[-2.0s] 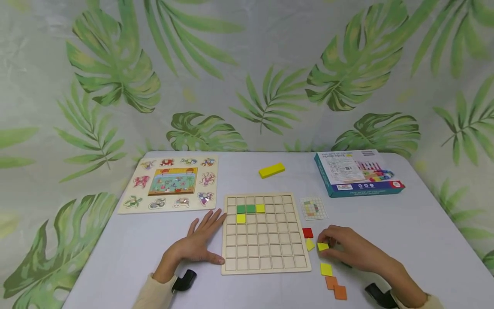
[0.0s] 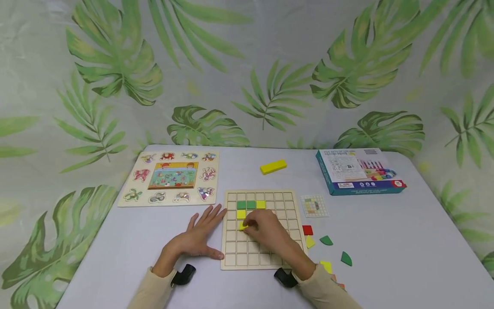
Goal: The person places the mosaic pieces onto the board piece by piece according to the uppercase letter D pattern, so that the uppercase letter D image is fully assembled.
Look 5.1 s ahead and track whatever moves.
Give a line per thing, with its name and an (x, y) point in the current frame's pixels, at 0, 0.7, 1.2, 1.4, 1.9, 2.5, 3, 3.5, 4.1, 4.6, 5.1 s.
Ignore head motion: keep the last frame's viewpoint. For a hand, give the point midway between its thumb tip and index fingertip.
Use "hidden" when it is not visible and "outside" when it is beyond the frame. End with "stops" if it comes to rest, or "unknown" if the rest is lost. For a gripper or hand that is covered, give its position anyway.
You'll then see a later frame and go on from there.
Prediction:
right hand: (247, 227) (247, 228) (248, 230) (248, 229) (249, 228) (249, 228) (249, 228) (257, 227) (294, 241) (319, 263) (325, 266)

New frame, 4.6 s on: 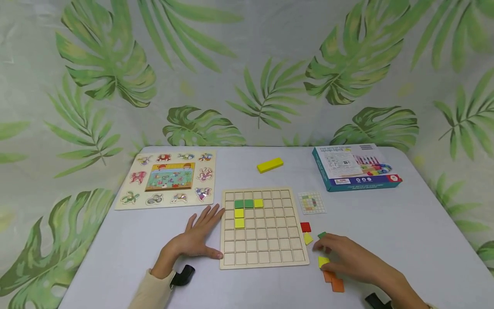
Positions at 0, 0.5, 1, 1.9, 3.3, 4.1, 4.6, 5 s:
yellow square tile: (323, 262) (323, 262) (325, 264) (297, 247) (239, 233) (239, 234) (239, 233) (239, 226)
right hand: (317, 260) (323, 263) (324, 264) (299, 244) (243, 228) (243, 235) (243, 233) (243, 227)

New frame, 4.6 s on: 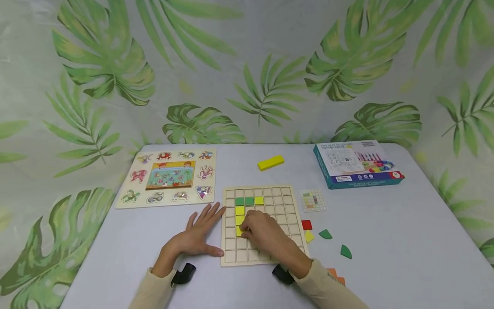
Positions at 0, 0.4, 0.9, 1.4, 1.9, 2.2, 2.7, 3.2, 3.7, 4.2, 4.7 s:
orange square tile: (341, 281) (341, 281) (341, 281) (341, 281) (341, 281) (341, 281) (339, 280) (335, 274) (334, 265) (315, 247) (281, 238)
right hand: (244, 231) (244, 226) (262, 224) (301, 250) (319, 270) (323, 275) (327, 276) (326, 270) (328, 261) (312, 243) (283, 236)

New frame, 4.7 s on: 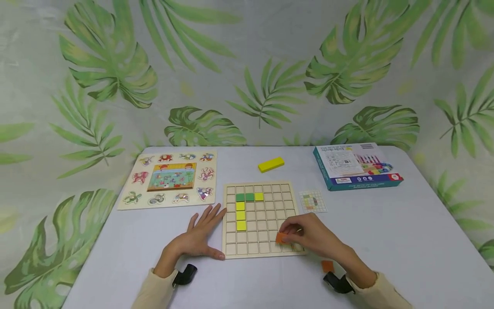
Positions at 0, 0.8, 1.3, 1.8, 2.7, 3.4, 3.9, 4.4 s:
orange square tile: (282, 239) (246, 233) (244, 236) stops
right hand: (283, 236) (248, 229) (245, 231) (246, 236) (278, 251) (326, 258) (330, 264) (330, 266)

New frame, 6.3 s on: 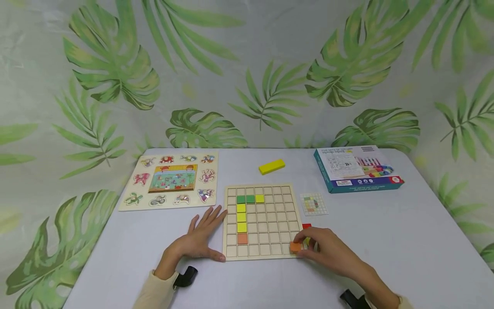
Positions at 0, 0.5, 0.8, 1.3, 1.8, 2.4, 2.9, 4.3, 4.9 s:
orange square tile: (296, 247) (268, 241) (258, 238) (253, 237) stops
yellow quarter-circle tile: (310, 239) (310, 239) (310, 239) (310, 239) (310, 239) hidden hidden (309, 229) (296, 225)
right hand: (297, 248) (271, 242) (260, 237) (257, 238) (258, 243) (268, 243) (300, 234) (307, 231) (296, 225)

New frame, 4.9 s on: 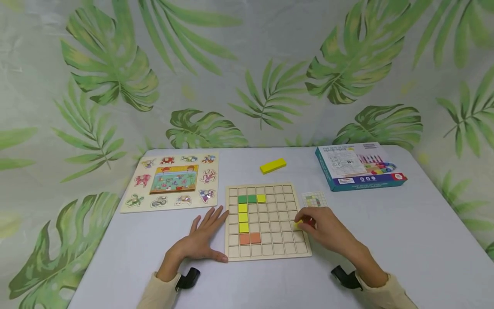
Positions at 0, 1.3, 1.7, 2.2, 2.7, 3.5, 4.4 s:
yellow quarter-circle tile: (298, 225) (267, 234) stops
right hand: (299, 225) (270, 233) (269, 235) (268, 238) (269, 234) (307, 225) (324, 237)

